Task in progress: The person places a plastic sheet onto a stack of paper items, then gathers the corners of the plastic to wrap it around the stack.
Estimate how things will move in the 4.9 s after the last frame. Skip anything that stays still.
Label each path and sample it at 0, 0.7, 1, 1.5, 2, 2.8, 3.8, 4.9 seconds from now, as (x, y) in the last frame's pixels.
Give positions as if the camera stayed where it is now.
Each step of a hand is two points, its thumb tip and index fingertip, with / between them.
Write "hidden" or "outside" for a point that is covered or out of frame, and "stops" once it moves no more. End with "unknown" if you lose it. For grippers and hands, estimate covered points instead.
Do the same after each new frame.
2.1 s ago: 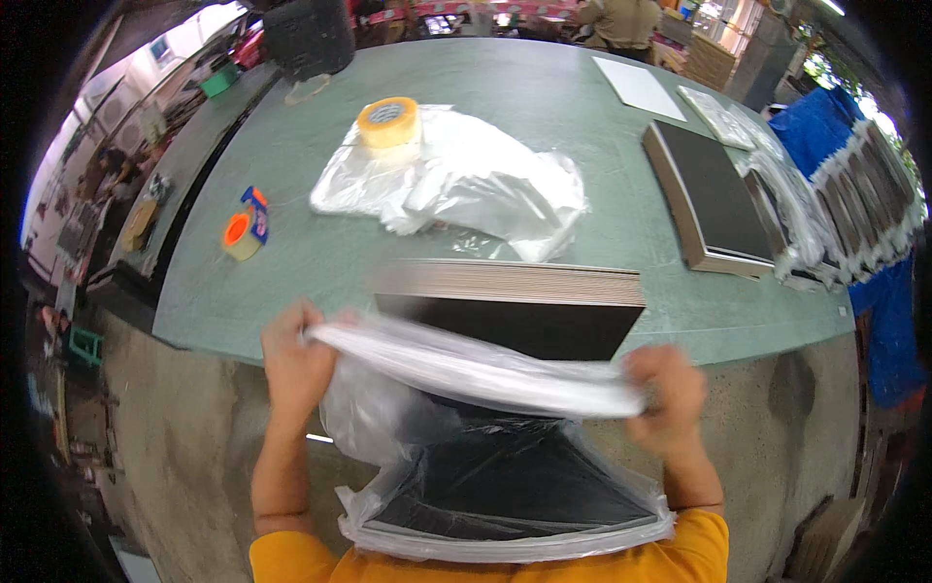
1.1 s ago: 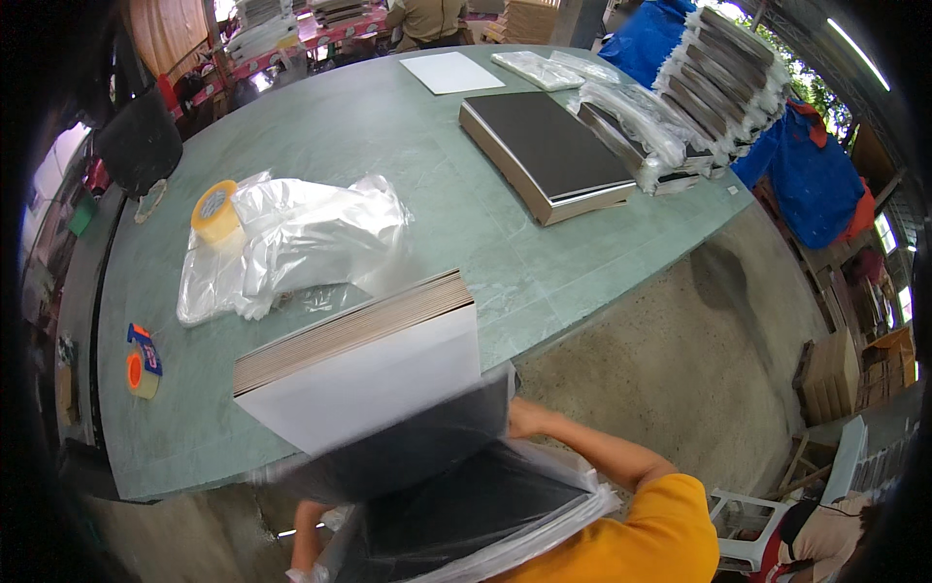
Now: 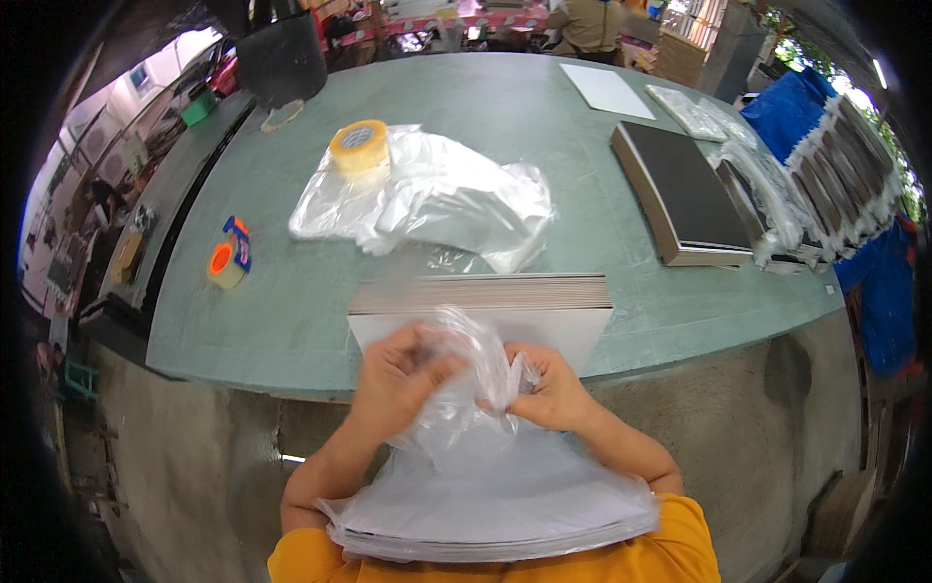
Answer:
black and white board: (481, 350) (481, 350) (481, 350) (481, 350) (481, 350) (481, 350) (481, 350) (485, 434)
clear plastic bag: (466, 382) (470, 368) (467, 386) (498, 394) (490, 377) (530, 418) (515, 397) (483, 434)
left hand: (453, 358)/(453, 332) (438, 343)/(416, 339) (416, 368)/(409, 373) (488, 379)/(473, 379) (498, 387)/(478, 389) (483, 433)/(498, 415) (430, 454)/(427, 447) (344, 426)/(355, 404)
right hand: (488, 404)/(483, 385) (521, 394)/(530, 394) (538, 372)/(533, 378) (488, 399)/(492, 393) (512, 395)/(518, 389) (555, 439)/(551, 389) (604, 406)/(593, 378) (636, 415)/(625, 398)

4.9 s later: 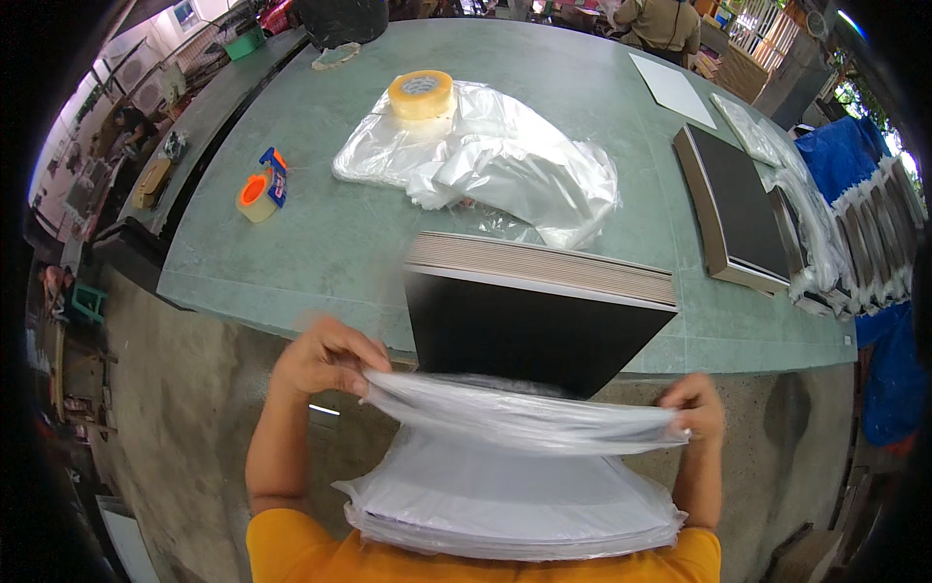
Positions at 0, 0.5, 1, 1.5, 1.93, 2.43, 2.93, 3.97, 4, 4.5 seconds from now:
black and white board: (521, 415) (507, 470) stops
clear plastic bag: (521, 415) (507, 478) stops
clear plastic bag: hidden hidden hidden (528, 163) (535, 131) (327, 43) (471, 399) (533, 343) (533, 345) (529, 374)
left hand: (371, 385)/(387, 363) (382, 424)/(406, 423) (354, 329)/(350, 336) (518, 196)/(530, 178) (531, 87)/(524, 86) (291, 61)/(307, 55) (470, 403)/(472, 392) (555, 379)/(560, 331) (550, 376)/(557, 328) (222, 303)/(216, 292)
right hand: (668, 421)/(661, 402) (661, 433)/(629, 437) (519, 452)/(504, 439) (513, 440)/(499, 430) (512, 439)/(497, 430) (512, 439)/(497, 428) (525, 429)/(501, 350) (569, 353)/(561, 355) (574, 351)/(565, 352) (656, 367)/(649, 368)

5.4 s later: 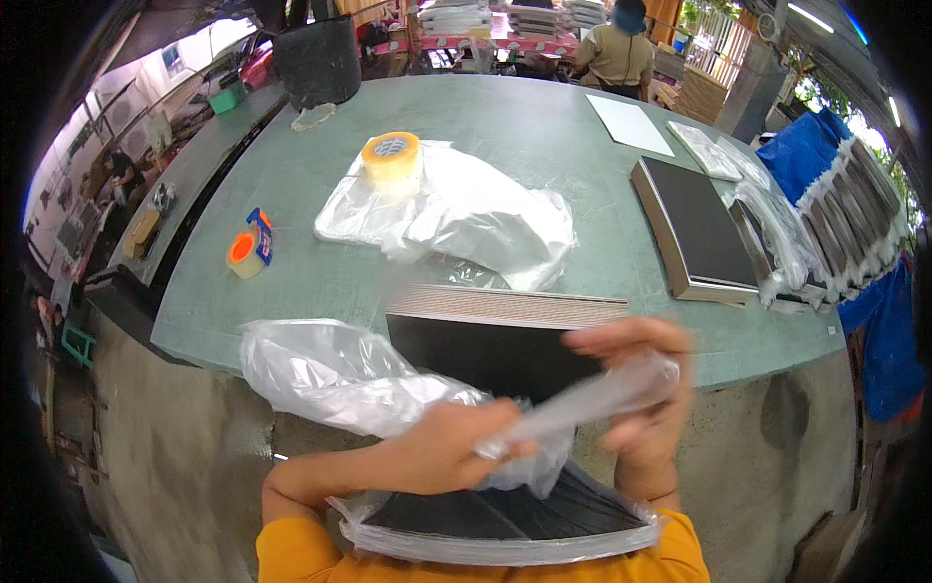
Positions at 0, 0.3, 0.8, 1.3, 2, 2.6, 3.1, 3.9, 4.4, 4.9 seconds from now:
black and white board: (495, 364) (495, 364) (495, 364) (495, 364) (500, 456) (486, 492) (497, 504) stops
clear plastic bag: (561, 411) (503, 423) (516, 431) (461, 376) (500, 459) (487, 499) (497, 511) stops
clear plastic bag: (342, 379) (354, 400) (381, 400) (366, 416) (373, 412) (350, 418) (528, 404) (491, 414) (503, 406) (486, 422)
left hand: (514, 453)/(508, 433) (486, 392)/(496, 396) (430, 471)/(442, 457) (348, 326)/(344, 304) (390, 444)/(408, 445) (414, 539)/(446, 540) (551, 416)/(567, 373) (470, 395)/(486, 341) (310, 347)/(312, 345) (470, 403)/(461, 405)
right hand: (601, 412)/(594, 367) (514, 494)/(491, 472) (588, 462)/(589, 445) (616, 396)/(617, 375) (579, 450)/(572, 445) (626, 478)/(575, 511) (496, 463)/(480, 433) (534, 421)/(527, 406) (616, 386)/(604, 389) (544, 394)/(541, 413)

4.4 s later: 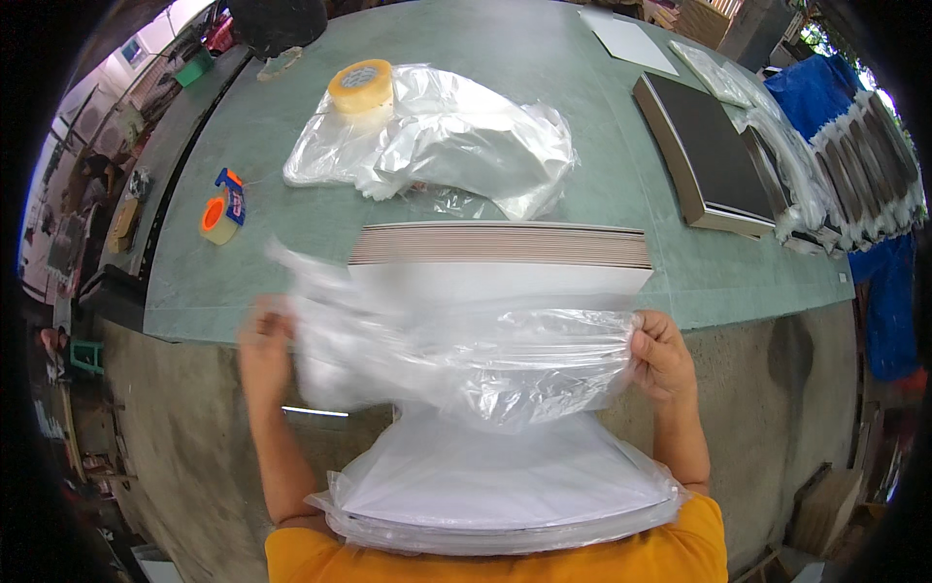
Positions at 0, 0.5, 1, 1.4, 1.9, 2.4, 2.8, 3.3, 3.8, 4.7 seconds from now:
black and white board: (498, 306) (498, 306) (498, 306) (498, 306) (498, 306) (498, 306) (498, 306) (498, 306) (498, 306) (507, 450)
clear plastic bag: (502, 361) (477, 390) (465, 382) (403, 350) (459, 345) (557, 373) (622, 438) (592, 400) (446, 328) (505, 460)
clear plastic bag: hidden hidden hidden hidden hidden hidden hidden (415, 364) (347, 368) (357, 395)
left hand: (283, 312)/(286, 309) (461, 363)/(451, 365) (458, 378)/(446, 374) (299, 284)/(295, 286) (496, 447)/(473, 372) (514, 375)/(526, 362) (436, 428)/(460, 417) (478, 480)/(484, 468) (306, 285)/(298, 253) (408, 406)/(407, 400)
right hand: (634, 335)/(620, 338) (549, 351)/(547, 373) (490, 351)/(502, 360) (539, 355)/(541, 368) (535, 406)/(517, 387) (569, 355)/(557, 320) (626, 499)/(563, 489) (627, 361)/(623, 333) (649, 324)/(638, 299) (584, 390)/(583, 389)

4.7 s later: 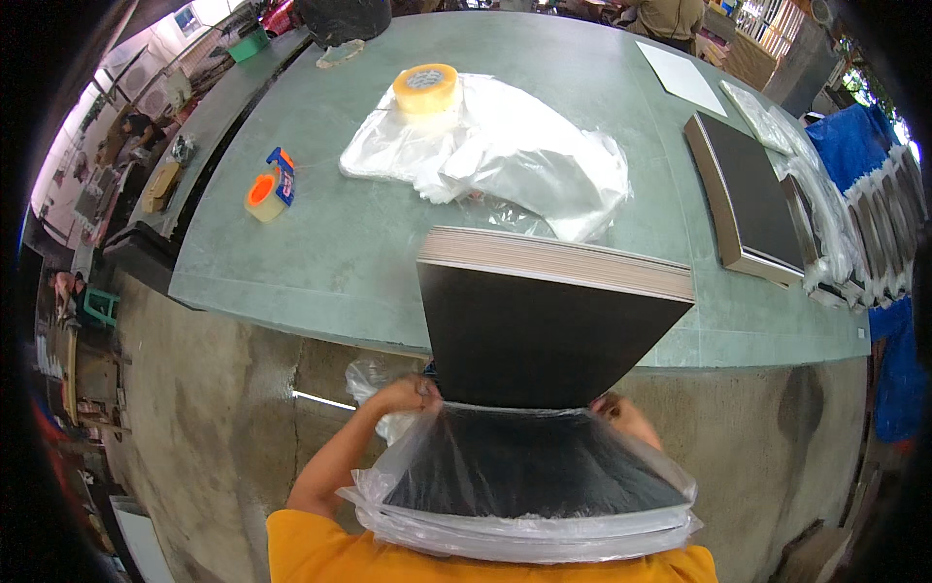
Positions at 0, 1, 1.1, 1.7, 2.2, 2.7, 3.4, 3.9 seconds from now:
black and white board: (521, 463) (534, 495) stops
clear plastic bag: (521, 472) (534, 506) stops
clear plastic bag: (382, 391) (542, 356) (519, 339) (534, 366) (528, 401) (615, 422) (556, 371) (547, 430)
left hand: (430, 408)/(430, 402) (544, 374)/(546, 303) (496, 320)/(485, 242) (541, 374)/(540, 350) (555, 396)/(538, 382) (580, 447)/(575, 424) (541, 355)/(553, 341) (506, 354)/(513, 341)
right hand: (603, 415)/(603, 413) (546, 393)/(540, 347) (538, 405)/(532, 350) (597, 322)/(576, 325) (547, 343)/(550, 366) (648, 430)/(685, 331) (570, 406)/(586, 347) (557, 435)/(553, 423)

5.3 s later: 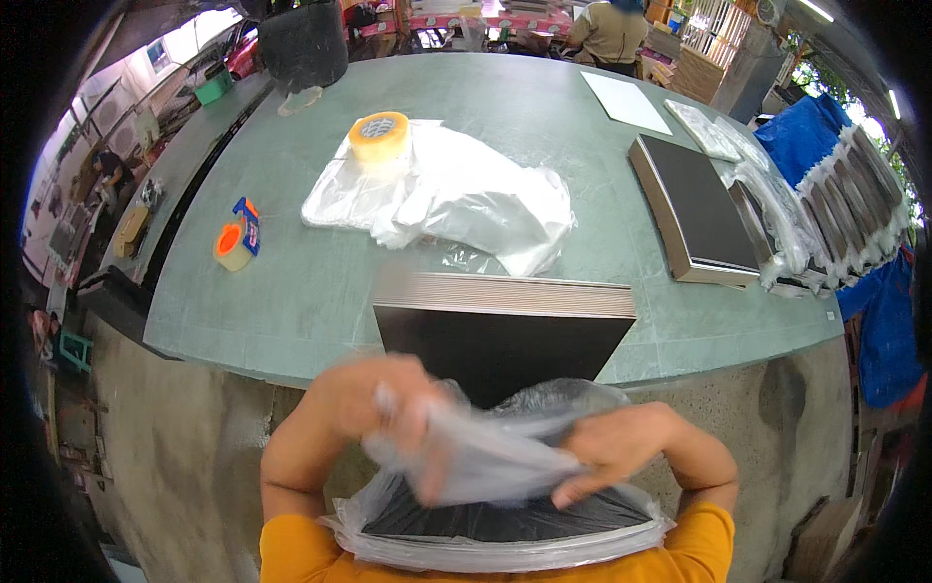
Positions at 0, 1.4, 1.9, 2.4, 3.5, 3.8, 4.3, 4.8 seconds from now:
black and white board: (498, 353) (486, 407) (499, 483) (496, 492) stops
clear plastic bag: (495, 445) (489, 408) (499, 487) (496, 497) (496, 507) stops
clear plastic bag: hidden (350, 433) (356, 433) (357, 417) (483, 384) (496, 403) (549, 428) (539, 419)
left hand: (477, 463)/(462, 459) (356, 407)/(370, 362) (405, 434)/(401, 433) (430, 446)/(420, 443) (443, 350)/(436, 324) (464, 384)/(448, 392) (495, 441)/(490, 429) (448, 447)/(454, 433)
right hand: (575, 497)/(590, 474) (651, 411)/(649, 390) (577, 426)/(576, 422) (518, 461)/(516, 447) (550, 394)/(543, 399) (553, 367)/(551, 387) (535, 430)/(532, 380) (545, 466)/(513, 453)

